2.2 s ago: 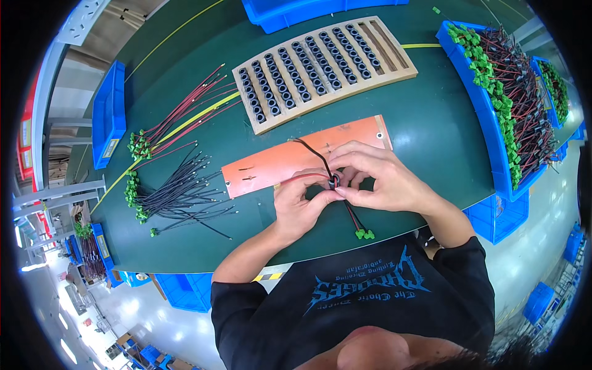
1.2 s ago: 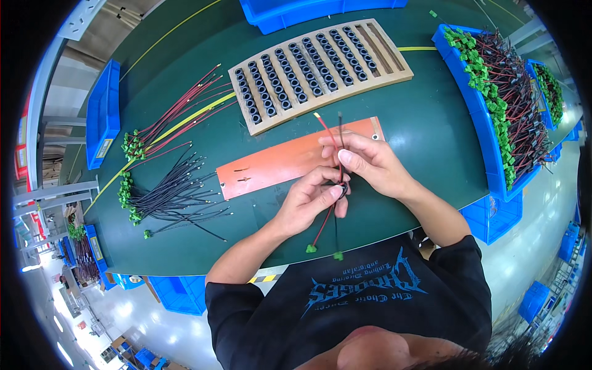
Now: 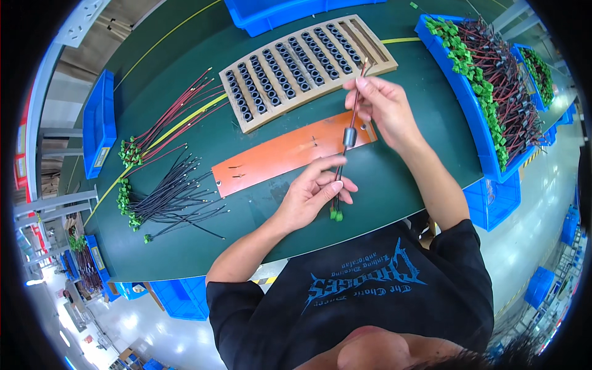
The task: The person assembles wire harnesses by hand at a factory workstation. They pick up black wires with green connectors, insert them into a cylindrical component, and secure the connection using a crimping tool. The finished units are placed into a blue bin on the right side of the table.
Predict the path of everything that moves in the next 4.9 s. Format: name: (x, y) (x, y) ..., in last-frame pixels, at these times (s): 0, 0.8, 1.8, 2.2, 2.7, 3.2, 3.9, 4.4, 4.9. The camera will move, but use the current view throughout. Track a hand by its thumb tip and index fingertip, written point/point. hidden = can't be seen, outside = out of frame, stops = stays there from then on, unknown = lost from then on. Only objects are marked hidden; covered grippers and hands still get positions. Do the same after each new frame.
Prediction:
red and black wire harness with ferrite core: (350, 138) (369, 120) (353, 127) (371, 130) (373, 133) (371, 151) (324, 167) (331, 147) (337, 136)
left hand: (341, 189)/(347, 163) (351, 219)/(361, 207) (353, 225)/(364, 213) (353, 225)/(364, 215) (354, 226)/(365, 214) (354, 226)/(359, 218) (328, 178)/(332, 170) (325, 168)/(329, 171) (329, 167)/(333, 179)
right hand: (361, 80)/(346, 88) (375, 67)/(363, 73) (367, 76)/(353, 79) (378, 69)/(363, 75) (380, 69)/(366, 72) (383, 83)/(365, 79) (318, 165)/(315, 167) (320, 146)/(313, 143) (312, 132)/(326, 135)

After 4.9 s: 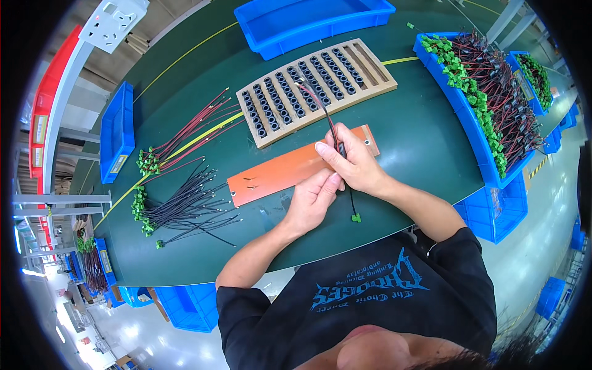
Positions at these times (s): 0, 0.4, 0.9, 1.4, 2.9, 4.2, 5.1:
red and black wire harness with ferrite core: (341, 151) (341, 158) (333, 160) (340, 167) (385, 132) (485, 64) hidden
left hand: (335, 180)/(339, 192) (342, 180)/(342, 191) (335, 173)/(339, 169) (340, 181)/(349, 182) (362, 229)/(371, 211) (363, 217)/(369, 210) (182, 206)/(184, 192)
right hand: (319, 146)/(331, 150) (333, 136)/(338, 155) (332, 132)/(319, 136) (350, 113)/(333, 125) (398, 78)/(389, 90) (478, 46)/(478, 45) (361, 78)/(360, 71)

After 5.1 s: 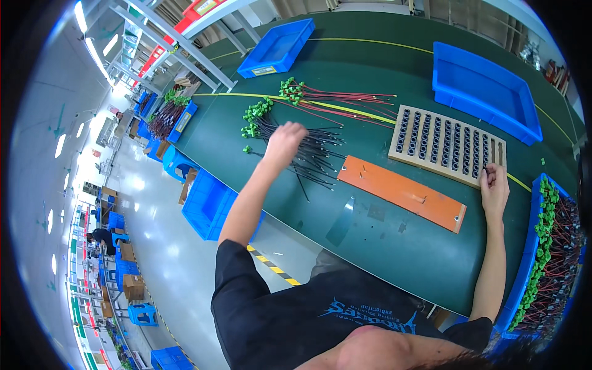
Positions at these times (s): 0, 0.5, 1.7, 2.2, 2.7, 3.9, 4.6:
black cylindrical ferrite core: (486, 170) (486, 170) (486, 170) (491, 173) (485, 166) (469, 190) (457, 189)
red and black wire pair with green connectors: hidden hidden hidden (316, 123) (246, 98) (408, 195) (405, 195)
left hand: (295, 142)/(305, 134) (286, 123)/(292, 123) (279, 105)/(288, 100) (314, 119)/(320, 117) (228, 79)/(228, 74) (418, 200)/(420, 206) (418, 198)/(418, 205)
right hand: (485, 171)/(489, 166) (482, 173)/(486, 169) (488, 172)/(489, 172) (490, 174)/(492, 170) (488, 170)/(489, 163) (476, 196)/(466, 193) (464, 196)/(454, 191)

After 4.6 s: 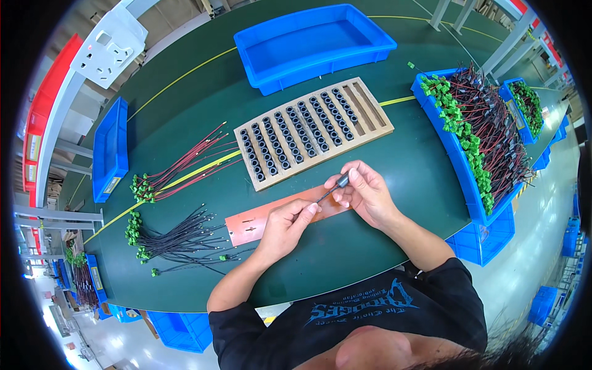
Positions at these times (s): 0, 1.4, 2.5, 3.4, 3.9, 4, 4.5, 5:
black cylindrical ferrite core: (343, 180) (297, 214) (294, 211) (293, 211) (292, 212) (289, 212) (282, 211) (281, 209)
red and black wire pair with green connectors: (301, 213) (296, 212) (301, 207) (302, 207) (306, 205) (304, 205) (281, 205) (251, 199)
left hand: (314, 207)/(319, 209) (252, 235)/(254, 226) (241, 225)/(244, 217) (246, 237)/(243, 229) (247, 232)/(247, 225) (247, 231)/(247, 225) (278, 250)/(290, 230) (204, 197)/(206, 182)
right hand: (355, 170)/(342, 173) (298, 210)/(282, 211) (299, 206)/(288, 203) (299, 206)/(290, 202) (296, 208)/(287, 206) (291, 212)/(280, 206) (280, 220)/(275, 207) (276, 215)/(276, 209)

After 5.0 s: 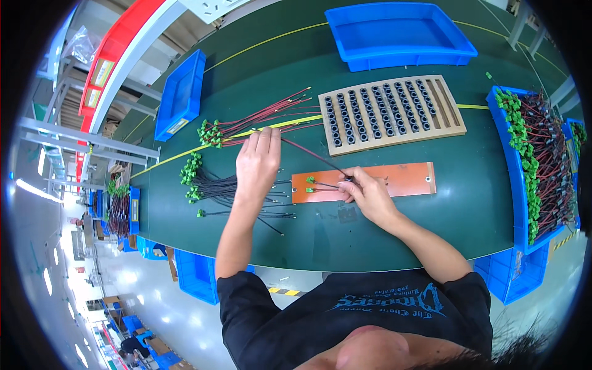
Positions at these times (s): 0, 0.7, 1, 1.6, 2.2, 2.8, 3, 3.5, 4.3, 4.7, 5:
black cylindrical ferrite core: (349, 179) (356, 187) (374, 169) (375, 169) (374, 167) (375, 166) (375, 167) (379, 173) stops
red and black wire pair with green connectors: (324, 162) (343, 177) (361, 164) (362, 165) (362, 164) (363, 166) (363, 165) (369, 171) stops
left hand: (279, 148)/(285, 134) (343, 170)/(345, 163) (343, 169)/(343, 162) (347, 170)/(348, 165) (350, 170)/(348, 167) (353, 173)/(350, 170) (353, 173)/(351, 170) (360, 178)/(360, 175) (358, 180)/(358, 178) (360, 182)/(360, 178) (360, 181)/(355, 179)
right hand: (343, 184)/(343, 179) (358, 188)/(357, 175) (378, 165)/(375, 161) (378, 164)/(374, 163) (377, 163)/(375, 163) (379, 163)/(375, 163) (380, 162)/(380, 162) (382, 164)/(388, 163) (382, 167)/(387, 166) stops

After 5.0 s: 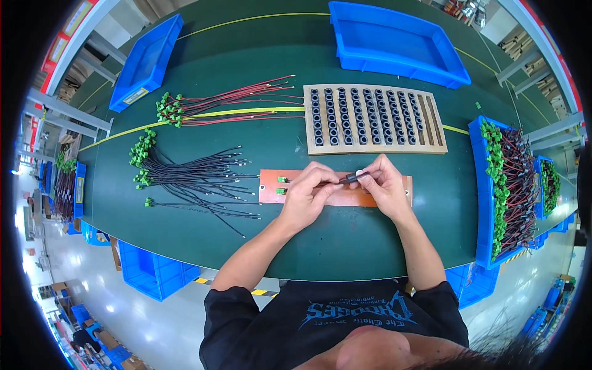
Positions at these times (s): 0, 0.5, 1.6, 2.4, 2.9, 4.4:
red and black wire pair with green connectors: (345, 180) (347, 180) (345, 178) (362, 186) (363, 179) (360, 178)
left hand: (337, 186)/(333, 184) (339, 188)/(336, 187) (340, 191)/(334, 184) (355, 186)/(357, 189) (353, 184)/(352, 184) (353, 186)/(354, 182)
right hand: (360, 177)/(365, 175) (355, 182)/(354, 169) (362, 181)/(356, 178) (386, 181)/(382, 173) (372, 180)/(367, 177) (370, 179)/(366, 180)

